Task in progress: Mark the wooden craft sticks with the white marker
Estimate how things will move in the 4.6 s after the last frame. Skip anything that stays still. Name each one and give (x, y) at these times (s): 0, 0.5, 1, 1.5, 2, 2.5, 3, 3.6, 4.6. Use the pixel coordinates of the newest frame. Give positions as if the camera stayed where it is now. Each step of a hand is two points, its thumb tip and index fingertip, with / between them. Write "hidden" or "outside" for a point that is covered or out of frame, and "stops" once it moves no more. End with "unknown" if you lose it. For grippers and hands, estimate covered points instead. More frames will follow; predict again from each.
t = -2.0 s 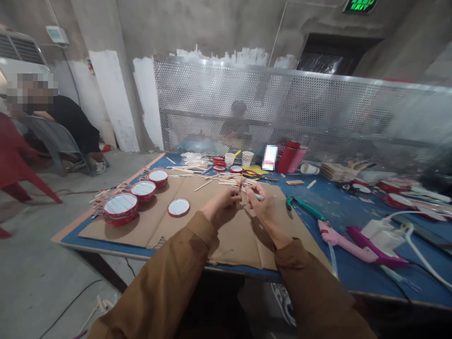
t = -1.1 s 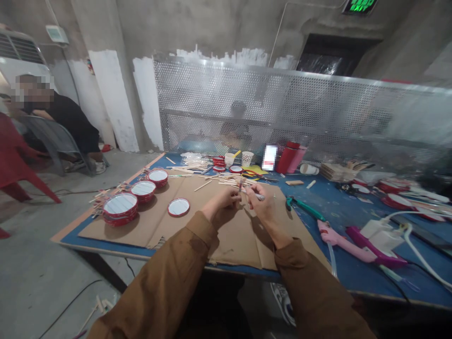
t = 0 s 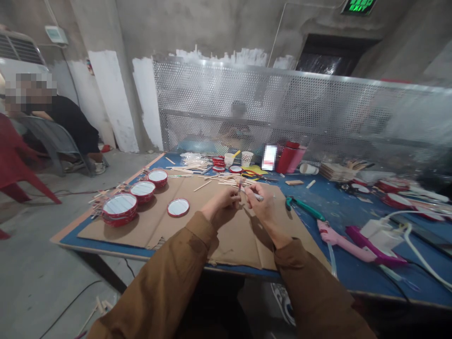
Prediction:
white marker: (255, 195) (255, 195) (255, 196) (256, 195) (257, 195) (255, 194) (255, 195) (260, 197) (256, 211)
right hand: (244, 185)/(247, 194) (243, 185)/(247, 194) (243, 186)/(248, 194) (244, 186)/(248, 194) (244, 184)/(248, 193) (243, 185)/(249, 193) (243, 183)/(248, 192) (250, 183)/(248, 188) (243, 202)/(243, 210)

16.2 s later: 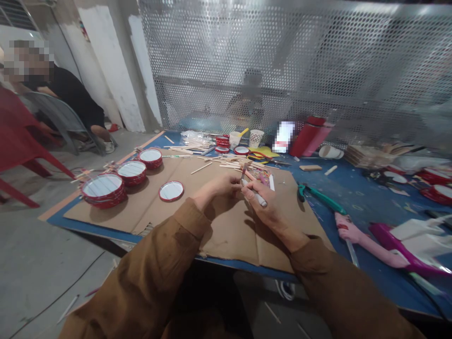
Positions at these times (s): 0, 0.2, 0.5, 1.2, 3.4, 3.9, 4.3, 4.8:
right hand: (241, 187)/(243, 197) (241, 187)/(243, 196) (243, 186)/(246, 190) (248, 184)/(252, 190) (246, 185)/(250, 188) stops

